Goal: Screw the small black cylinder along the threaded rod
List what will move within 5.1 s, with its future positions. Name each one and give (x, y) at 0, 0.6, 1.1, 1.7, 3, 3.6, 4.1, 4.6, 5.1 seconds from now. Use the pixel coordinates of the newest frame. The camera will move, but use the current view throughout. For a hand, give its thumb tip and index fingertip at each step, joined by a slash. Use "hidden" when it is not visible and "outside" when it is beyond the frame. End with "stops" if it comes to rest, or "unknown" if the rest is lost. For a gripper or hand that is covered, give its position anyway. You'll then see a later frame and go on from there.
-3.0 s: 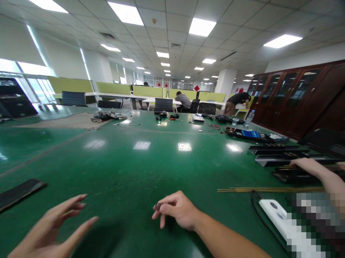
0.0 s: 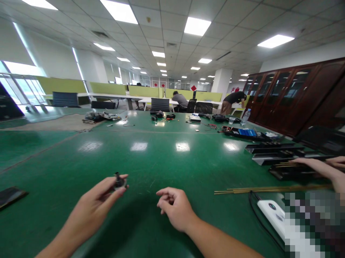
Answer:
small dark cylinder with threaded rod: (119, 182) (150, 201) stops
left hand: (130, 192)/(134, 178) (147, 206)/(151, 195) (149, 209)/(150, 194) (149, 208)/(150, 198) (147, 208)/(149, 197) stops
right hand: (160, 203)/(156, 196) (160, 212)/(158, 193) (156, 208)/(153, 202) (155, 206)/(152, 204) stops

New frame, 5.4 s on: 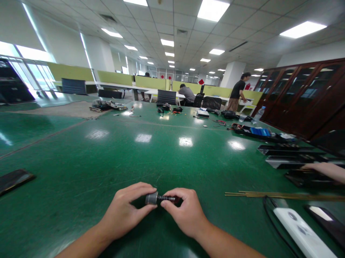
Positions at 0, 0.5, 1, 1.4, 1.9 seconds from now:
right hand: (165, 203)/(163, 201) (166, 201)/(164, 200) (167, 200)/(165, 199) (168, 199)/(166, 198) (170, 198)/(167, 197)

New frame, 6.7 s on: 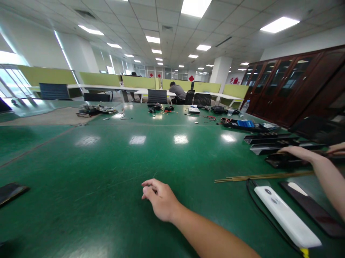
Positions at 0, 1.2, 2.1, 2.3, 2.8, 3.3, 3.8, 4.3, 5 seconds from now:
small dark cylinder with threaded rod: hidden (114, 173) (152, 183) (153, 186) (154, 187) stops
right hand: (145, 189)/(142, 186) (154, 194)/(151, 180) (161, 193)/(160, 178) (159, 195)/(158, 181) (160, 191)/(157, 184) (157, 191)/(156, 189) stops

